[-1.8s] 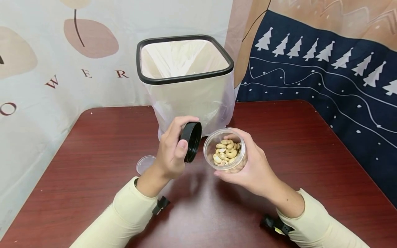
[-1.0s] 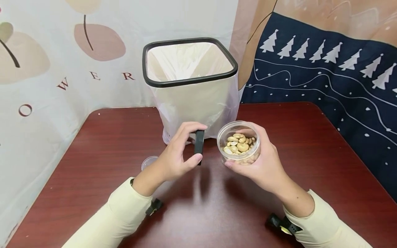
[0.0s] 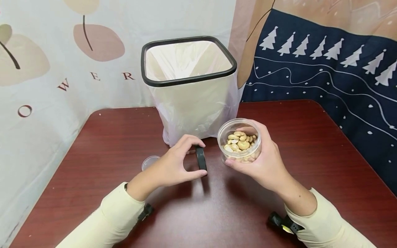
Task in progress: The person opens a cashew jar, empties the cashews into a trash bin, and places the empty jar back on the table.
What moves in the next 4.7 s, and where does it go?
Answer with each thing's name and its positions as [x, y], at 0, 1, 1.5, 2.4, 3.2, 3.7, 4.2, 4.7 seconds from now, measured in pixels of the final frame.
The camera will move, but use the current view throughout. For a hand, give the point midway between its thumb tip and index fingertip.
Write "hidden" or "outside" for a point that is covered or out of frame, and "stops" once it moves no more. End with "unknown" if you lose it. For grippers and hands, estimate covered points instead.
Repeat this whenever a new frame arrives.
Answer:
black jar lid: [202, 161] [204, 168] [201, 169] [202, 171] [204, 173] [204, 172] [200, 172] [200, 172]
left hand: [200, 160] [200, 166] [199, 168] [200, 170] [202, 174] [205, 166] [202, 143] [192, 113]

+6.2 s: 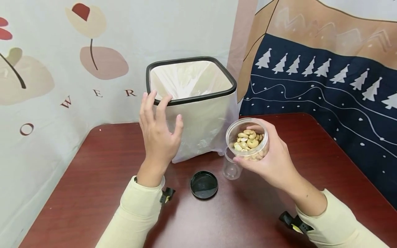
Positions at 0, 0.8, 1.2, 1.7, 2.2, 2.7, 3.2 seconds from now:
clear plastic cashew jar: [247, 141] [249, 102] [253, 85] [244, 68] [231, 59] [224, 52] [218, 56]
cashews: [248, 141] [251, 106] [254, 91] [248, 74] [236, 66] [230, 60] [224, 64]
right hand: [237, 139] [239, 103] [242, 85] [234, 67] [223, 58] [217, 51] [211, 55]

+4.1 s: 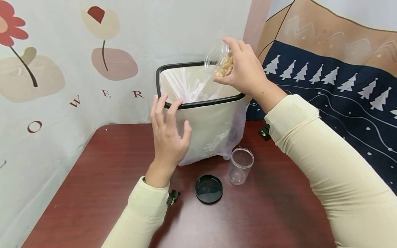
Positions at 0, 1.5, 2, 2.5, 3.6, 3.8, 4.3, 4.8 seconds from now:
clear plastic cashew jar: [221, 60] [216, 64] [216, 64] [215, 65] [213, 67] stops
cashews: [225, 67] [220, 70] [219, 70] [218, 70] [216, 72] stops
right hand: [213, 58] [208, 63] [208, 63] [208, 63] [206, 65] stops

